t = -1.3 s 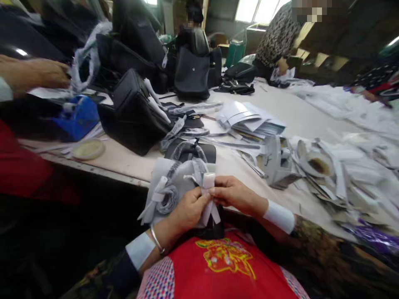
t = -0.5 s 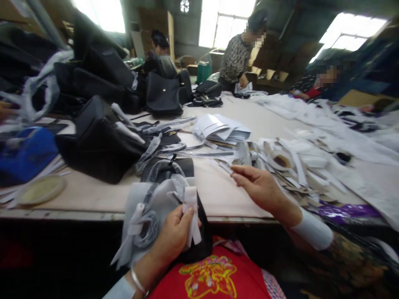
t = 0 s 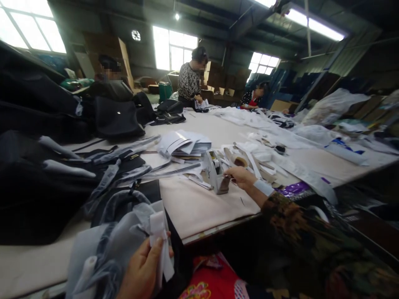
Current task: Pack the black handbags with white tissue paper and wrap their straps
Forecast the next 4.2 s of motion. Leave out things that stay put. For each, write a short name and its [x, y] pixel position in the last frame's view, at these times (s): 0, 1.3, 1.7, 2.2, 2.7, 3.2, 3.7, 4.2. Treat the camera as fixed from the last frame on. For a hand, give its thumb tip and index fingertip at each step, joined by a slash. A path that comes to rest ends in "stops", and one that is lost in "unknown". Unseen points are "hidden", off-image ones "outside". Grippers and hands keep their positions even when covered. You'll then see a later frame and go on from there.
black handbag with wrapped straps: [128, 245] [127, 256] [126, 255] [126, 254] [131, 250] [132, 255] [129, 262] [128, 261]
left hand: [164, 237]/[166, 237] [163, 241]/[169, 246] [162, 242]/[169, 248] [154, 250]/[170, 252] [160, 244]/[172, 250] [155, 250]/[158, 246] [132, 230]/[141, 232] [142, 254]/[146, 266]
right hand: [223, 173]/[227, 174] [163, 239]/[176, 245] [167, 241]/[164, 250] [159, 248]/[164, 250] [169, 236]/[165, 245] [158, 238]/[163, 243] [157, 241]/[159, 244] [155, 246]/[156, 248]

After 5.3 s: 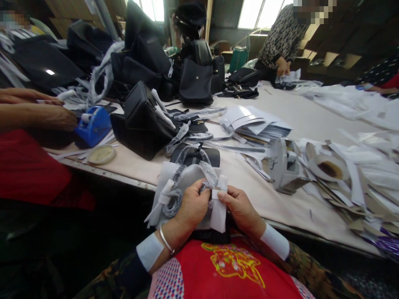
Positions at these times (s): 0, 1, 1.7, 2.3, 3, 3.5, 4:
left hand: [213, 188]/[215, 180] [216, 199]/[208, 192] [208, 210]/[205, 222] [215, 215]/[219, 220] unknown
right hand: [217, 193]/[212, 193] [224, 208]/[221, 202] [222, 223]/[220, 230] [216, 218]/[221, 226] [292, 181]/[284, 177] [310, 170]/[311, 173] [280, 198]/[282, 205]

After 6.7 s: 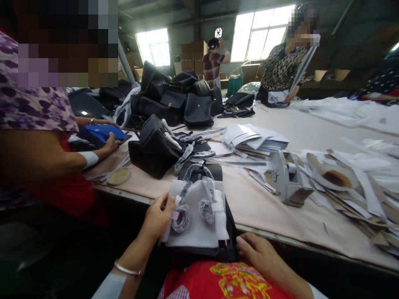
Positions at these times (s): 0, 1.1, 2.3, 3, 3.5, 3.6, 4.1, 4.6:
black handbag with wrapped straps: [199, 214] [213, 214] [210, 221] [213, 218] [257, 241] [255, 239] [218, 226] [222, 222]
left hand: [173, 196]/[172, 192] [214, 250]/[217, 236] [189, 189]/[186, 186] [211, 203]/[210, 197] [191, 175]/[211, 161] [181, 178]/[207, 160] [181, 213]/[181, 211] [225, 186]/[220, 174]
right hand: [236, 232]/[236, 243] [249, 234]/[245, 238] [245, 239]/[240, 237] [243, 247]/[236, 242] [368, 250]/[279, 200] [374, 285]/[268, 186] [218, 224]/[206, 208] [256, 215]/[251, 212]

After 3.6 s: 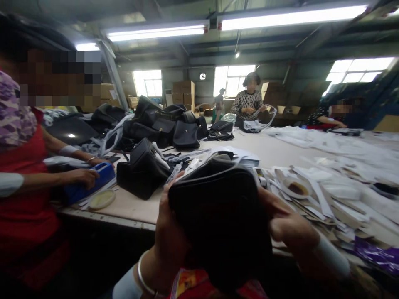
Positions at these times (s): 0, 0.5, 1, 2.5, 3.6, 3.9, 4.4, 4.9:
black handbag with wrapped straps: [221, 224] [200, 223] [206, 230] [207, 196] stops
left hand: [171, 184]/[191, 173] [169, 227]/[169, 229] [209, 200]/[205, 190] [214, 232]/[215, 206] [210, 229]/[216, 209] stops
right hand: [267, 224]/[227, 185] [198, 222]/[190, 213] [233, 220]/[230, 220] [209, 225]/[210, 202] [239, 165]/[237, 165] [237, 163]/[237, 164] [238, 162]/[238, 164] [237, 159]/[236, 161]

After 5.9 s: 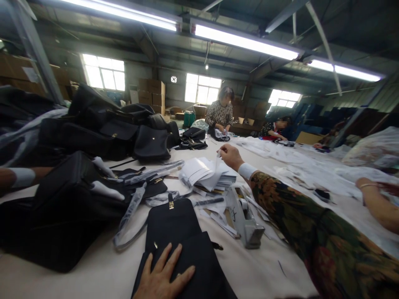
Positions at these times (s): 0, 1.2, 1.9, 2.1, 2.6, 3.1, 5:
white tissue paper sheet: [209, 170] [183, 260] [172, 265] [169, 263] [181, 257] [178, 265] [176, 282]
right hand: [220, 152]/[218, 153] [193, 251]/[186, 233] [173, 290]/[164, 258] [173, 292]/[164, 260] [212, 277]/[201, 263] [194, 279]/[185, 268] outside

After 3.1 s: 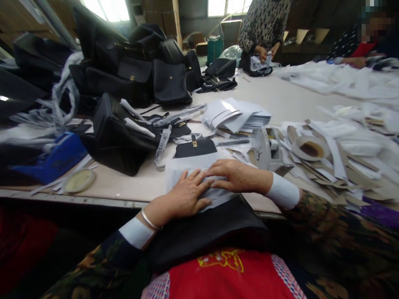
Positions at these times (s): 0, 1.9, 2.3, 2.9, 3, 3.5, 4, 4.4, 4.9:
white tissue paper sheet: [198, 179] [198, 187] stops
white rolled foam strip: hidden outside outside [182, 169] [187, 167] [190, 167] [185, 168] [186, 169] hidden
right hand: [211, 187]/[204, 181] outside outside [203, 168]/[198, 166] [210, 167]/[206, 167] [217, 166]/[212, 168] [213, 169]/[209, 169] [190, 147]/[196, 143] [198, 177]/[196, 178]

